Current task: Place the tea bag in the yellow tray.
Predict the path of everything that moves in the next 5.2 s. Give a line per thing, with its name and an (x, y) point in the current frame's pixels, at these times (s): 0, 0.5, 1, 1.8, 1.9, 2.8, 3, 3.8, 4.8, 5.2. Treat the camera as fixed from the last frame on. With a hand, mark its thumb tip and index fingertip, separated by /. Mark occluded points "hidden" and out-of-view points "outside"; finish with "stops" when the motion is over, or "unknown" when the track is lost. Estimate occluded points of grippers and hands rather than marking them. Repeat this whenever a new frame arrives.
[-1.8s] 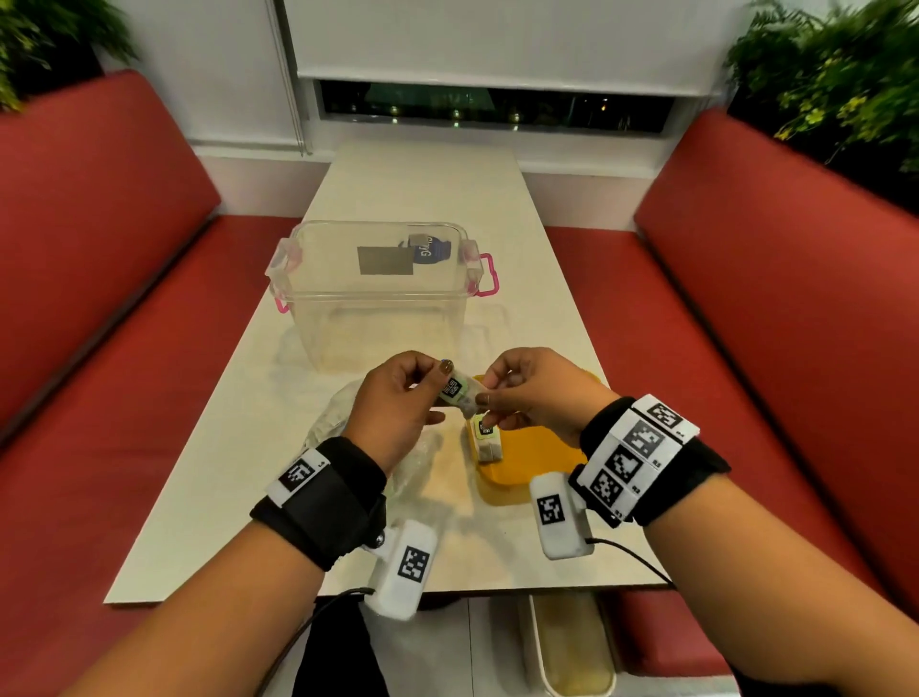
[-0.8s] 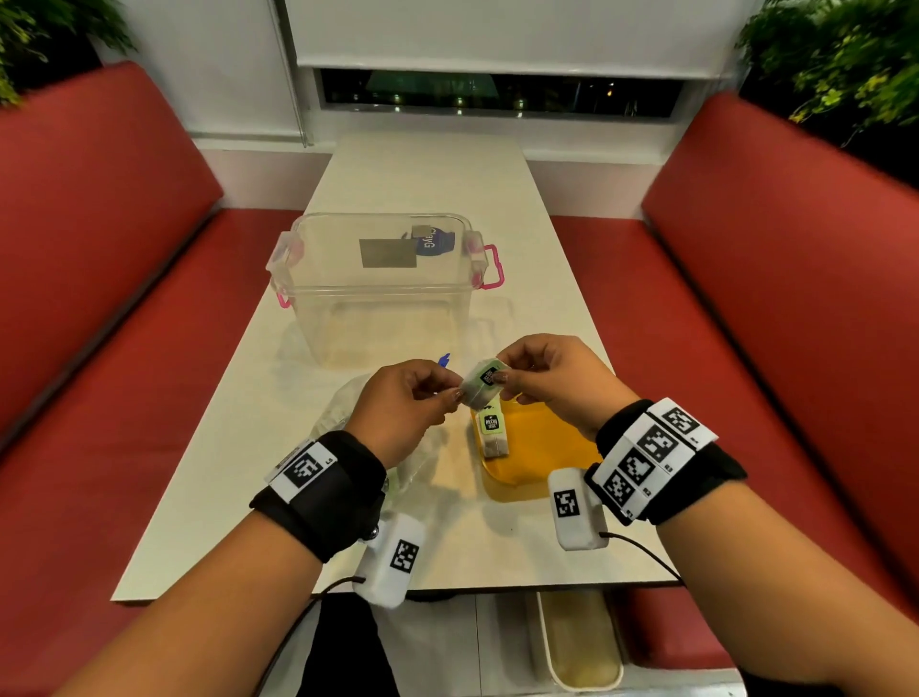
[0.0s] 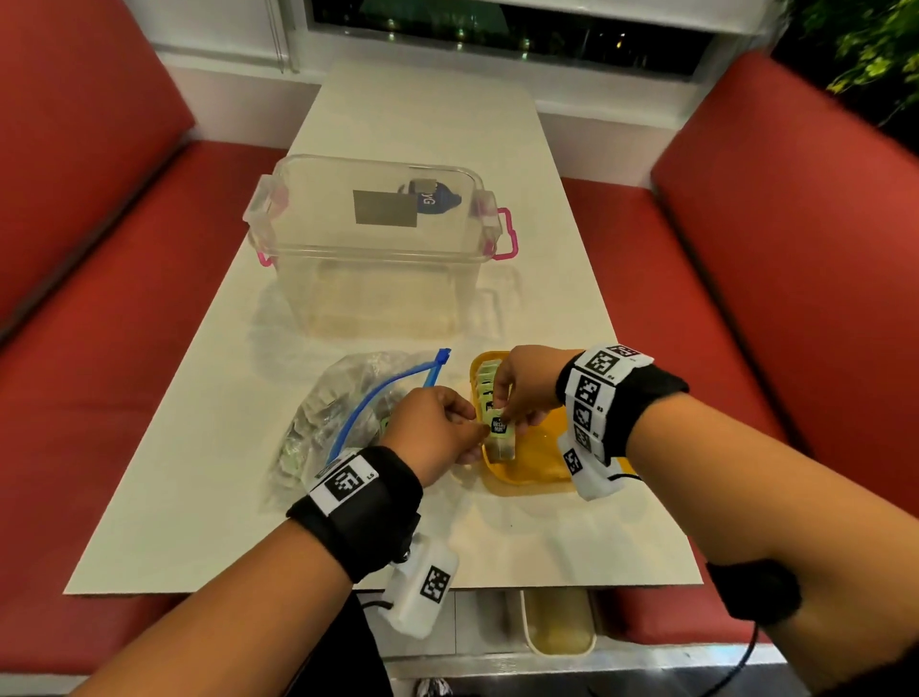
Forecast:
clear zip bag with blue seal: (349, 417) (349, 417) (375, 449) (329, 441) (327, 440) (331, 419) stops
tea bag with green tag: hidden hidden hidden hidden hidden (398, 465) (430, 440) (461, 379) (493, 384) (506, 451)
tea bag with green tag: hidden hidden hidden hidden hidden hidden hidden (422, 398) (461, 383) (460, 408)
left hand: (483, 427)/(473, 420) (483, 422)/(473, 418) (381, 426)/(383, 420) (293, 466)/(317, 407) (291, 465)/(316, 406) (384, 375)/(424, 411) (423, 426)/(462, 425) (449, 401)/(449, 382) (486, 388)/(484, 390) (486, 420)/(469, 411)
right hand: (503, 417)/(501, 412) (499, 393)/(509, 392) (425, 391)/(431, 390) (333, 470)/(352, 470) (335, 471)/(352, 473) (396, 444)/(385, 432) (422, 431)/(410, 395) (464, 396)/(469, 361) (496, 380)/(500, 381) (506, 447)/(506, 441)

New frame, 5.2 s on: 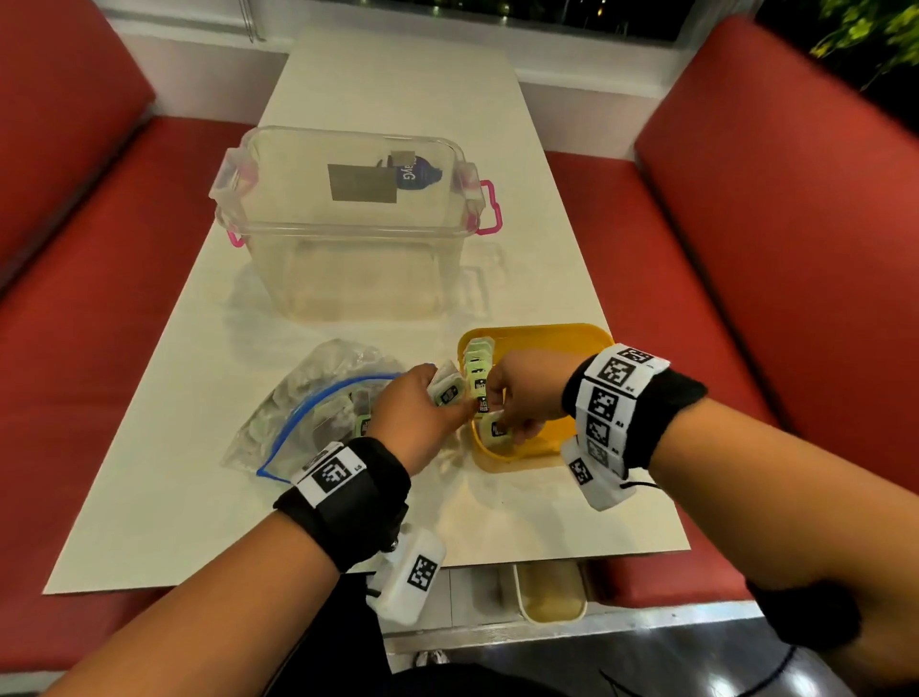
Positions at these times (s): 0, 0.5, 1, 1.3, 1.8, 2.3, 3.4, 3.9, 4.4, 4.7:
tea bag with green tag: (448, 388) (445, 391) (457, 369) (477, 367) (476, 340) (481, 341) (494, 433) stops
tea bag with green tag: hidden hidden (437, 365) (434, 378) (428, 352) (421, 342) (440, 374) (469, 360) (483, 374) (489, 371)
left hand: (475, 399)/(457, 391) (472, 403)/(456, 396) (461, 384)/(478, 368) (468, 386)/(471, 367) (447, 360)/(465, 353) (452, 331)/(453, 336) (451, 385)/(443, 376) (464, 367)/(463, 365) (471, 352)/(473, 353) (465, 374)/(465, 365)
right hand: (495, 425)/(495, 419) (479, 417)/(495, 418) (465, 366)/(470, 355) (482, 348)/(490, 342) (490, 359)/(489, 349) (493, 349)/(496, 345) (489, 403)/(491, 394) (490, 357)/(489, 355) (493, 362)/(491, 359) (502, 362)/(504, 357)

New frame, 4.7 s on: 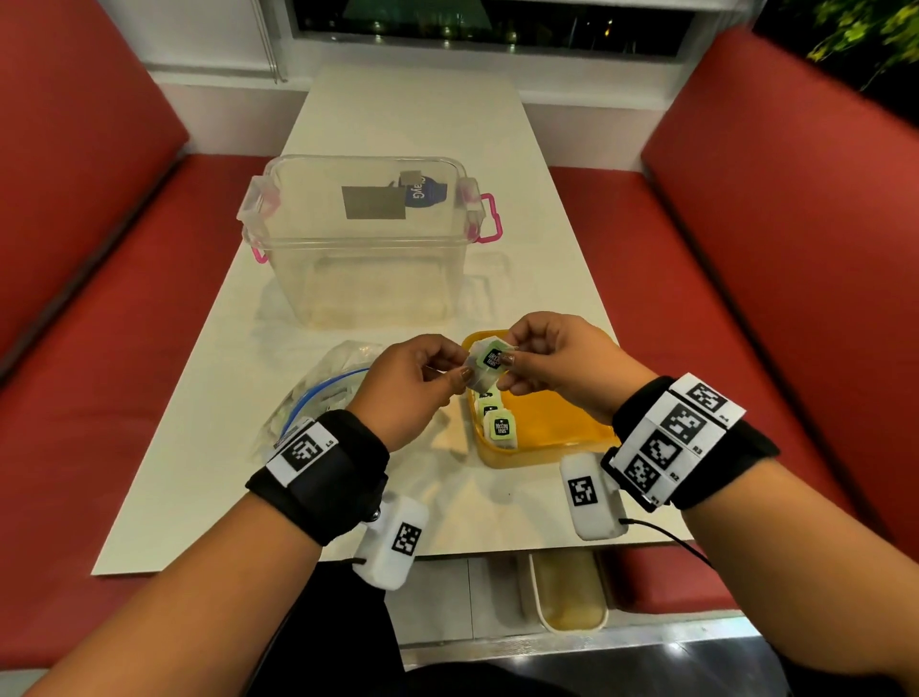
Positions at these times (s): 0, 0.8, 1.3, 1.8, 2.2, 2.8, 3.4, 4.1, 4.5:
clear zip bag with blue seal: (327, 394) (327, 394) (327, 394) (327, 394) (327, 394) (365, 411) (326, 419) (329, 419) (327, 429)
tea bag with green tag: (488, 364) (502, 365) (509, 434) (495, 424) stops
left hand: (467, 368)/(468, 361) (464, 373)/(459, 370) (474, 396)/(466, 393) (473, 397)/(466, 392) (476, 395)/(466, 391) (406, 358)/(411, 365) (296, 438)/(320, 377) (290, 436)/(306, 376) (283, 393)/(314, 381)
right hand: (501, 356)/(502, 351) (510, 360)/(508, 360) (515, 440)/(503, 433) (496, 442)/(497, 418) (498, 430)/(506, 401) (457, 352)/(472, 330) (346, 420)/(331, 403) (340, 426)/(346, 433) (342, 403)/(363, 398)

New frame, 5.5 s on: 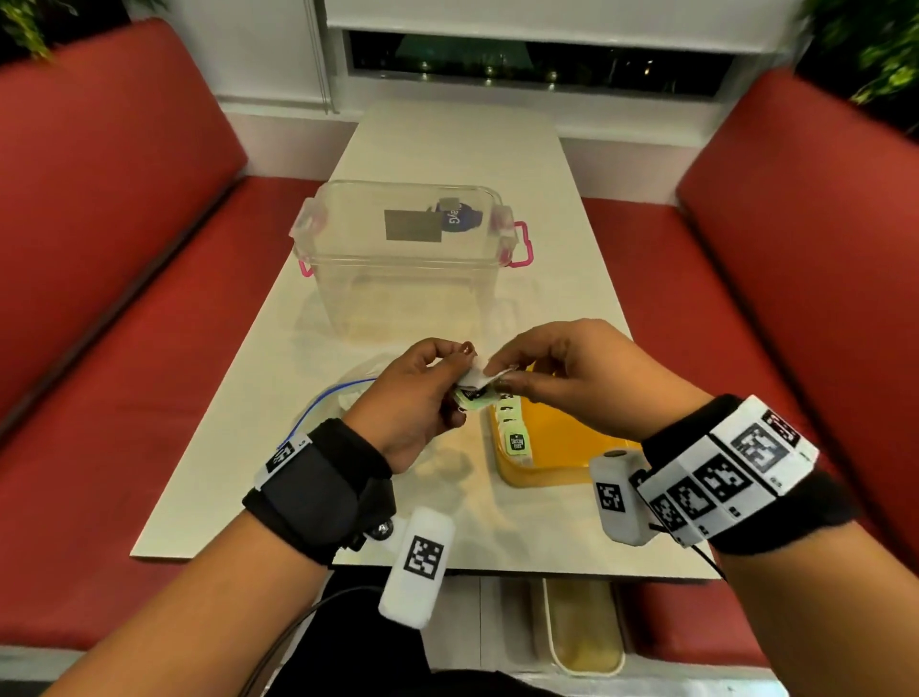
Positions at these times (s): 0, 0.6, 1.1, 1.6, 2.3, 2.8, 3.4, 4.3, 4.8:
tea bag with green tag: (481, 384) (524, 371) (532, 386) (530, 455) (518, 448) stops
tea bag with green tag: (472, 397) (493, 411) (466, 393) (479, 423) (479, 425) (481, 371) (526, 377) (528, 353) (531, 373)
left hand: (469, 349)/(472, 357) (487, 375)/(499, 389) (493, 384)/(481, 383) (505, 415)/(485, 401) (506, 418)/(485, 404) (460, 355)/(459, 336) (516, 405)/(518, 397) (531, 390)/(531, 370) (521, 400)/(517, 389)
right hand: (496, 380)/(484, 373) (535, 349)/(527, 359) (529, 387)/(529, 388) (527, 462)/(521, 455) (520, 442)/(524, 427) (501, 376)/(511, 385) (531, 350)/(525, 345) (541, 370)/(541, 353) (540, 348)/(537, 346)

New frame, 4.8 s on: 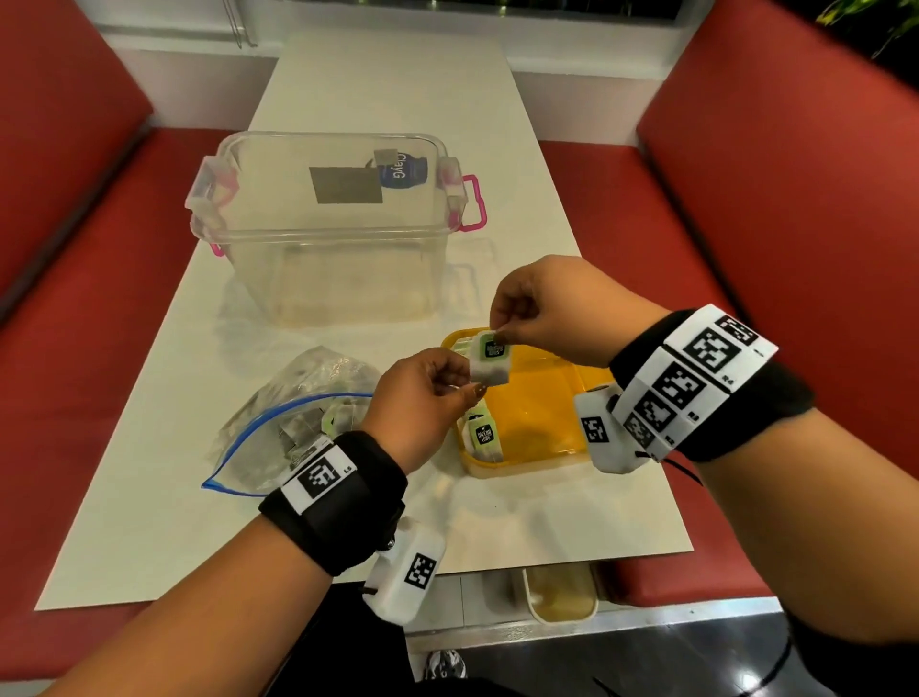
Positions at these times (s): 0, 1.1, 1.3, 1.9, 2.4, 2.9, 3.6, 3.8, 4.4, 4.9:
clear zip bag with blue seal: (296, 420) (296, 420) (296, 420) (305, 440) (294, 433) (271, 441) (211, 436) stops
tea bag with green tag: hidden hidden hidden hidden hidden hidden (335, 350) (395, 361) (455, 352) (466, 348)
tea bag with green tag: hidden hidden hidden hidden hidden hidden hidden (379, 368) (401, 368) (409, 372)
left hand: (480, 387)/(474, 376) (465, 396)/(447, 378) (467, 394)/(446, 380) (289, 419)/(277, 426) (276, 460)/(289, 380) (271, 443)/(274, 381) (330, 352)/(350, 352) (387, 355)/(388, 370) (399, 347)/(412, 347) (422, 368)/(431, 360)
right hand: (498, 329)/(494, 327) (506, 334)/(512, 324) (501, 336)/(514, 322) (335, 411)/(346, 412) (335, 413)/(319, 392) (332, 415)/(330, 428) (363, 350)/(370, 350) (409, 341)/(419, 313) (490, 332)/(485, 329) (492, 326)/(490, 326)

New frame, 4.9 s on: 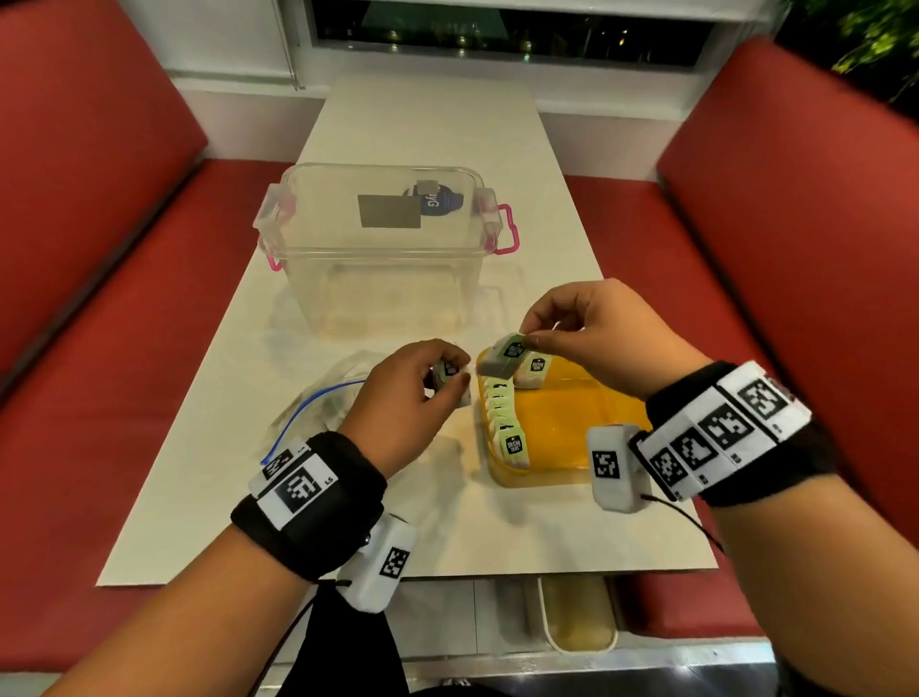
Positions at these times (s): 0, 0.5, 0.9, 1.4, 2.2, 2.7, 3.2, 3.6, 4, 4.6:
clear zip bag with blue seal: (319, 405) (319, 405) (319, 405) (319, 405) (319, 405) (319, 405) (319, 405) (319, 405) (319, 405) (320, 438)
tea bag with green tag: (504, 356) (532, 377) (528, 373) (527, 373) (527, 373) hidden hidden hidden hidden hidden
tea bag with green tag: (449, 378) (436, 384) (430, 383) (459, 380) (483, 366) (530, 369) (523, 383) (523, 381) stops
left hand: (462, 374)/(470, 367) (440, 383)/(457, 363) (433, 381)/(455, 364) (453, 376)/(448, 326) (467, 378)/(468, 363) (492, 417)/(475, 407) (495, 430)/(480, 411) (495, 429)/(482, 412) (471, 389)/(467, 392) (328, 430)/(342, 376)
right hand: (528, 337)/(526, 338) (544, 360)/(540, 360) (543, 352)/(543, 354) (489, 335)/(487, 335) (504, 353)/(499, 350) (550, 353)/(546, 350) (542, 361)/(536, 364) (541, 354)/(538, 353) (506, 350)/(517, 344) (365, 418)/(353, 407)

